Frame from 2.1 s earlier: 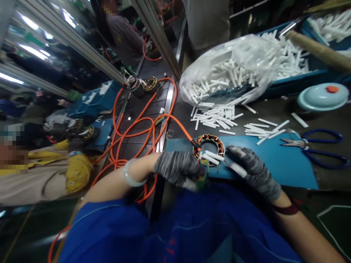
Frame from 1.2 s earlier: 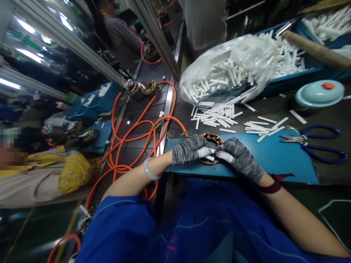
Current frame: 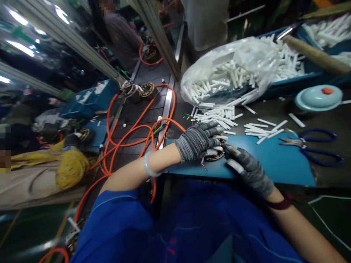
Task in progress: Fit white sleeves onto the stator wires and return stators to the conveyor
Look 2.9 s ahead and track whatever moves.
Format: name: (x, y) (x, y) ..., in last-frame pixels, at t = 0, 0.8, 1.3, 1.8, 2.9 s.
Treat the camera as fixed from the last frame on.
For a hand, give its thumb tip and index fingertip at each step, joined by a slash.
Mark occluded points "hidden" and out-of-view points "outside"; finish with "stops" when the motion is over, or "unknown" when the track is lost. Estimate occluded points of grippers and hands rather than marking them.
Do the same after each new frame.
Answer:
left hand: (218, 152)/(224, 143) (211, 153)/(220, 154) (224, 155)/(225, 146) (198, 157)/(214, 139) (220, 165)/(222, 149)
right hand: (228, 159)/(222, 147) (218, 153)/(213, 152) (227, 153)/(226, 145) (215, 171)/(210, 167) (255, 146)/(253, 142)

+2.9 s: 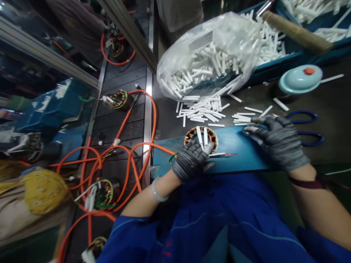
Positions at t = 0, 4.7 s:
copper-wound stator with orange cable: (200, 143) (103, 166)
right hand: (245, 136)/(242, 132) (217, 159)/(211, 153)

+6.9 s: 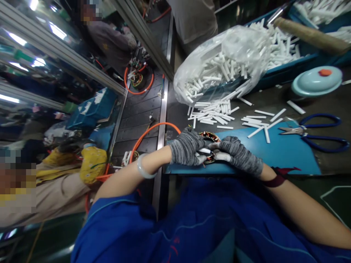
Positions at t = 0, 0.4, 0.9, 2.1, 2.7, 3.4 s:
copper-wound stator with orange cable: (207, 148) (208, 149) (210, 149) (215, 150) (217, 151) (225, 150)
right hand: (212, 154)/(207, 148) (211, 152)/(213, 153) (221, 152)/(218, 143) (219, 159)/(217, 157) (222, 154)/(217, 150) (239, 159)/(237, 155)

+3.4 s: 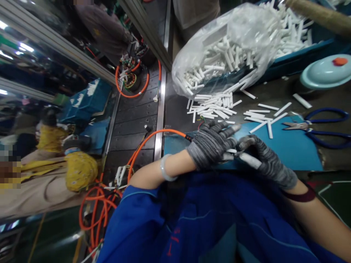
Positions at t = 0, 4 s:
copper-wound stator with orange cable: (226, 146) (118, 140)

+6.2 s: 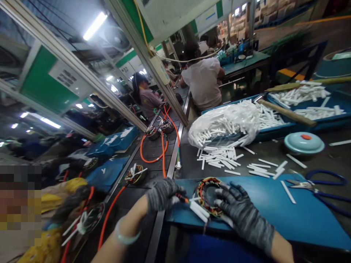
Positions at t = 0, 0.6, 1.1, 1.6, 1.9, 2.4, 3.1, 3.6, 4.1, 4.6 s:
copper-wound stator with orange cable: (211, 196) (220, 198) (219, 200) (222, 199) (220, 201) stops
left hand: (181, 205)/(185, 198) (216, 193)/(218, 174) (204, 175)/(195, 177) (231, 196)/(228, 194) (216, 194)/(218, 193) (221, 204)/(216, 210) (220, 205)/(210, 212) (226, 212)/(213, 208) (227, 199)/(222, 177) (225, 209)/(225, 197)
right hand: (220, 208)/(214, 201) (246, 188)/(239, 179) (243, 187)/(236, 176) (239, 193)/(227, 184) (233, 203)/(221, 194) (228, 206)/(224, 206) (222, 205)/(221, 204) (227, 206)/(222, 193) (242, 220)/(234, 209) (230, 209)/(224, 202)

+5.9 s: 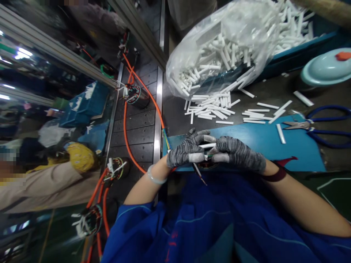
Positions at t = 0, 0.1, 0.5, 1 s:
copper-wound stator with orange cable: (207, 152) (207, 152) (210, 153) (205, 140)
left hand: (206, 160)/(215, 150) (205, 161)/(213, 155) (213, 158)/(221, 145) (207, 146)/(200, 122)
right hand: (213, 158)/(210, 161) (212, 158)/(210, 161) (215, 155)/(215, 151) unknown

